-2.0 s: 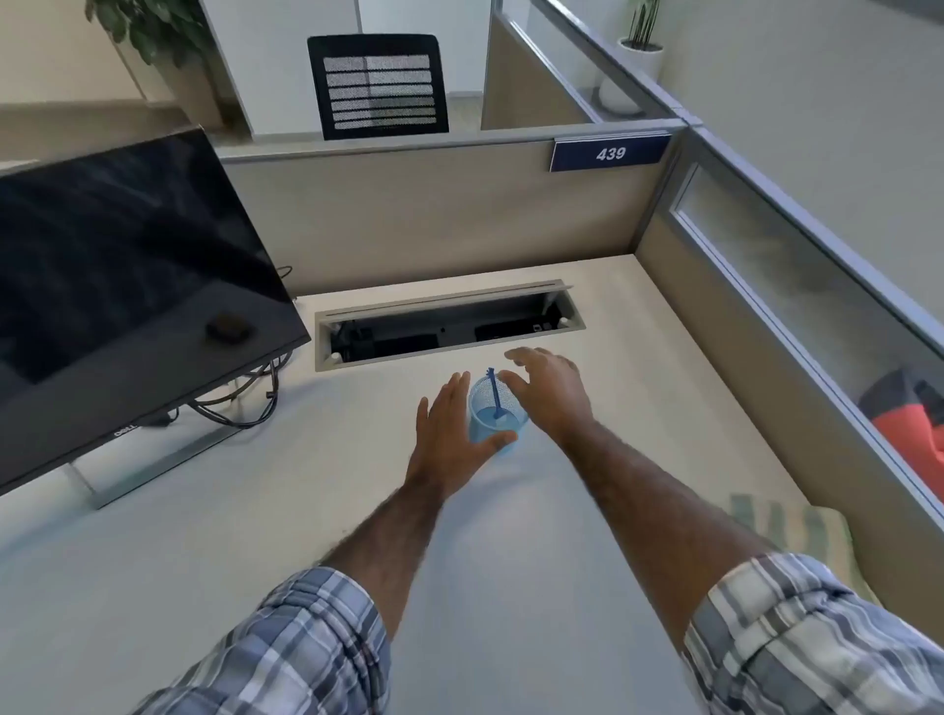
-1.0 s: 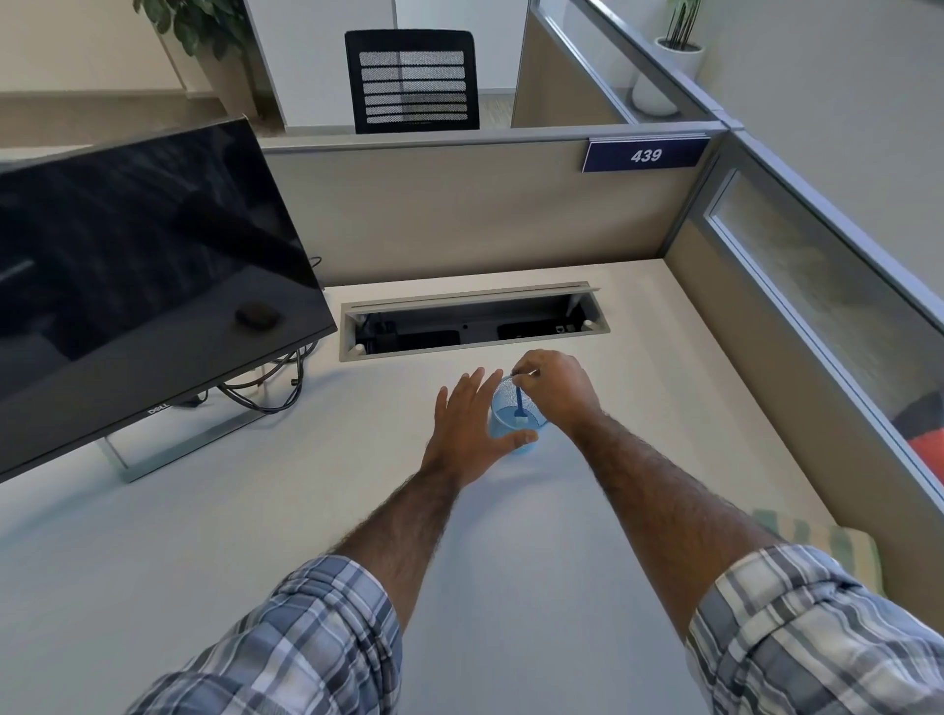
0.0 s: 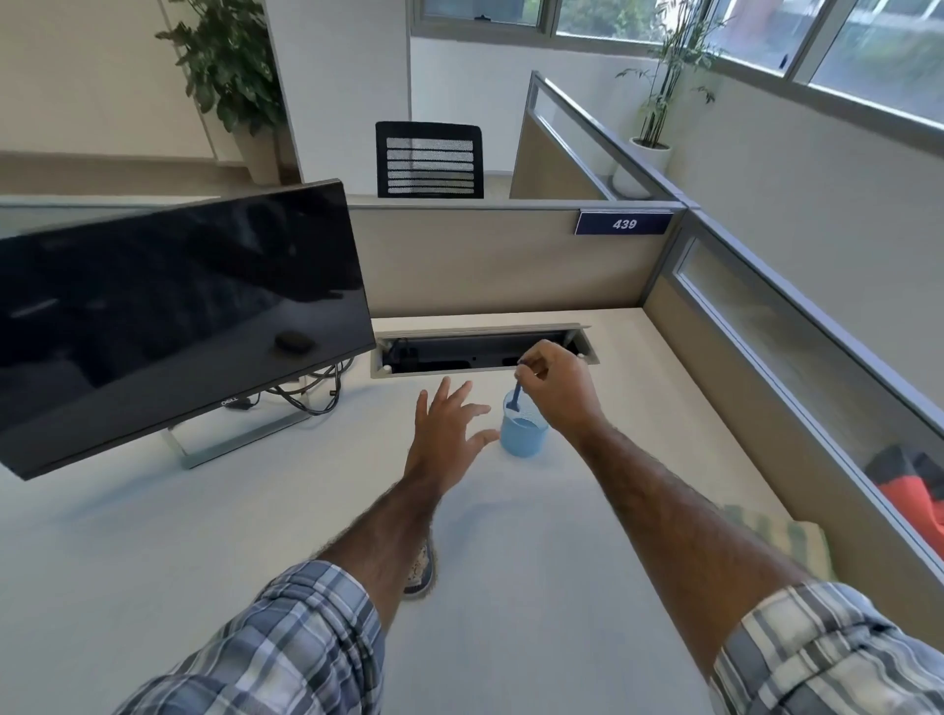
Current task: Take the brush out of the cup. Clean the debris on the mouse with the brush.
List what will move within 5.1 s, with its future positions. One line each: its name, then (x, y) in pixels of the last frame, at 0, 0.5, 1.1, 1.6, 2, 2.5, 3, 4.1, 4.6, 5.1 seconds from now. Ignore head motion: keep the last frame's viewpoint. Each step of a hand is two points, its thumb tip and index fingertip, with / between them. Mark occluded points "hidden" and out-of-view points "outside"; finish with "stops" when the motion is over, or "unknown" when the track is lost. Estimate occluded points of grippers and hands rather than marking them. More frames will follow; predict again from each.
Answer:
small blue brush: (518, 389) (448, 441) (415, 503) (428, 495) (432, 492) (435, 493) (435, 499) (427, 500) (421, 490) (424, 490)
left hand: (496, 430)/(486, 405) (443, 454)/(446, 453) (407, 523)/(408, 506) (395, 598)/(361, 491) (403, 605)/(371, 497) (411, 609)/(381, 504) (415, 605)/(385, 504) (414, 598)/(390, 508) stops
right hand: (522, 367)/(522, 366) (450, 417)/(452, 417) (411, 508)/(409, 502) (432, 494)/(429, 496) (438, 492)/(433, 494) (441, 492)/(437, 494) (440, 497)/(436, 498) (433, 500)/(428, 497) (427, 494)/(422, 491) (424, 491)/(422, 493)

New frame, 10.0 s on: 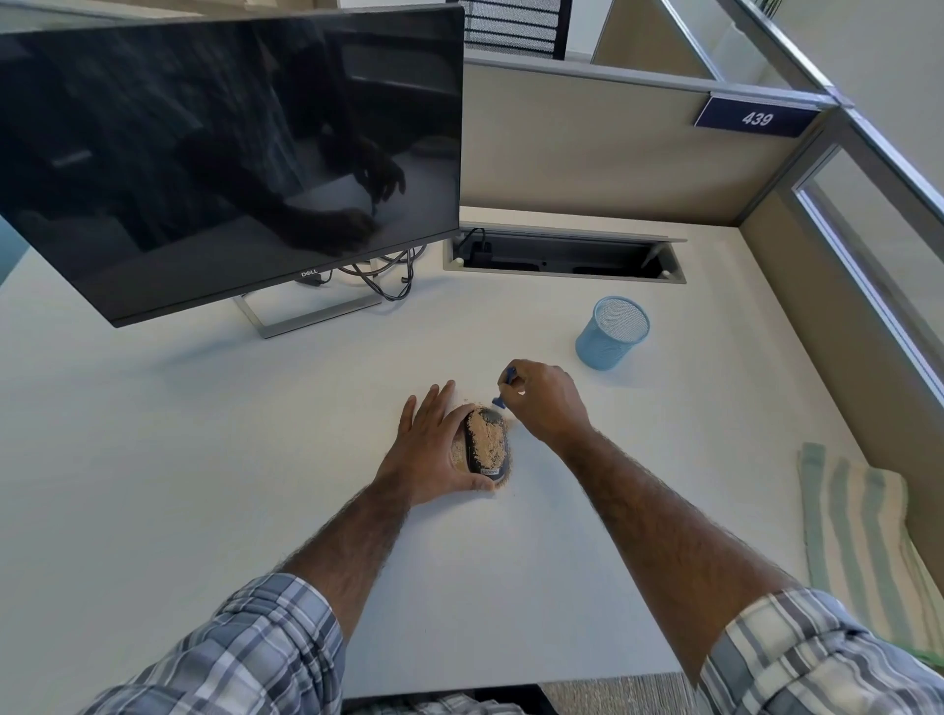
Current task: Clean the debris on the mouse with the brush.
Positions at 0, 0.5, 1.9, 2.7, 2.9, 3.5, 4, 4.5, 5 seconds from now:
small blue brush: (504, 391) (506, 393) (488, 399) (488, 399) (489, 398) (496, 397) (492, 393) (479, 399) (480, 399)
right hand: (505, 390)/(501, 393) (507, 393)/(504, 396) (491, 393)/(488, 396) (489, 396)/(486, 398) (492, 395)/(488, 397) (495, 392)/(490, 394) (492, 389)/(487, 390) (483, 397)/(478, 395) (482, 395)/(476, 394)

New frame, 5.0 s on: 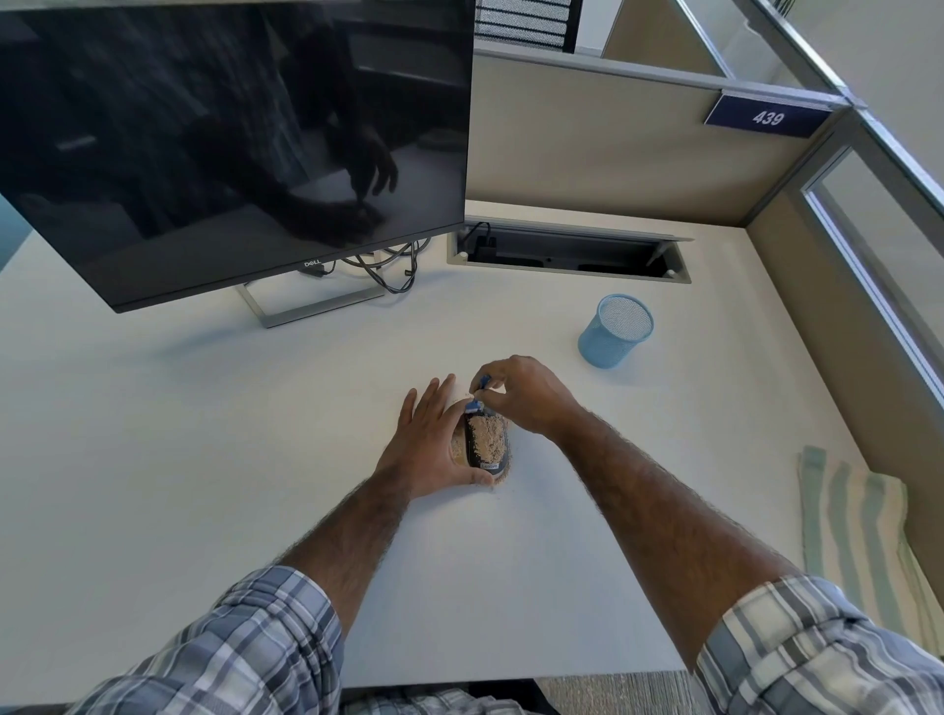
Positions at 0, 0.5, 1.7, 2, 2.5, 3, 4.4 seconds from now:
small blue brush: (481, 394) (493, 388) (495, 385) (497, 383) (512, 388) (515, 390) (482, 384)
right hand: (484, 390)/(477, 389) (499, 391)/(487, 389) (497, 386)/(492, 386) (499, 384)/(491, 385) (512, 388)/(506, 391) (514, 388)/(510, 391) (485, 384)/(476, 383)

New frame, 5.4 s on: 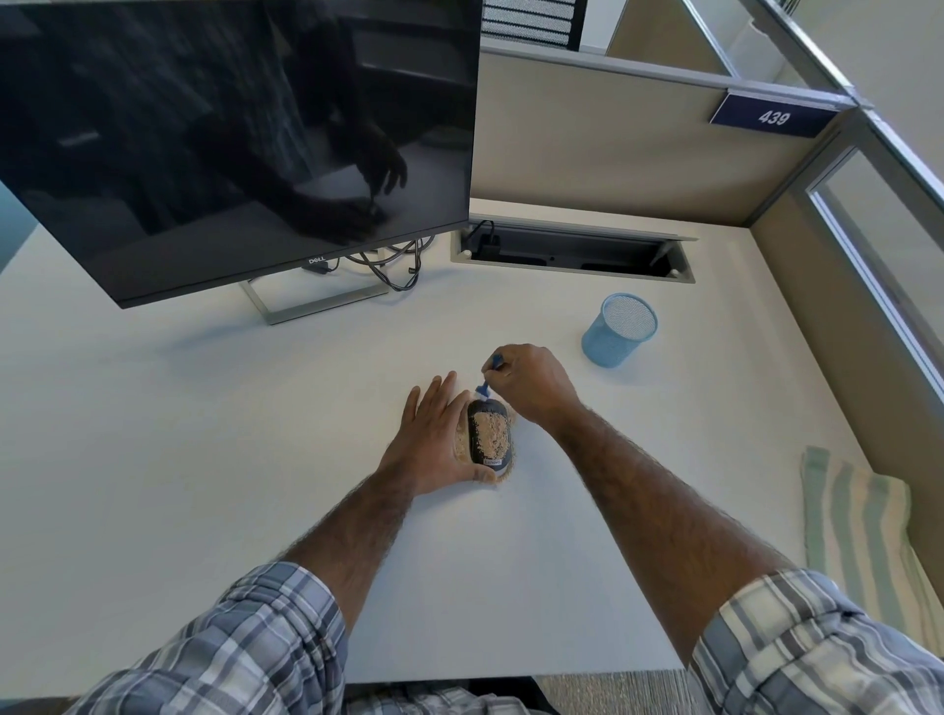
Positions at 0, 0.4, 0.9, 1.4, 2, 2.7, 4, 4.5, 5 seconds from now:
small blue brush: (490, 377) (487, 391) (487, 391) (493, 393) (512, 387) (519, 389) (512, 391) stops
right hand: (492, 375)/(485, 378) (494, 385)/(486, 384) (494, 385)/(489, 386) (499, 389)/(494, 390) (517, 388)/(513, 393) (518, 388)/(515, 392) (516, 389)/(510, 392) stops

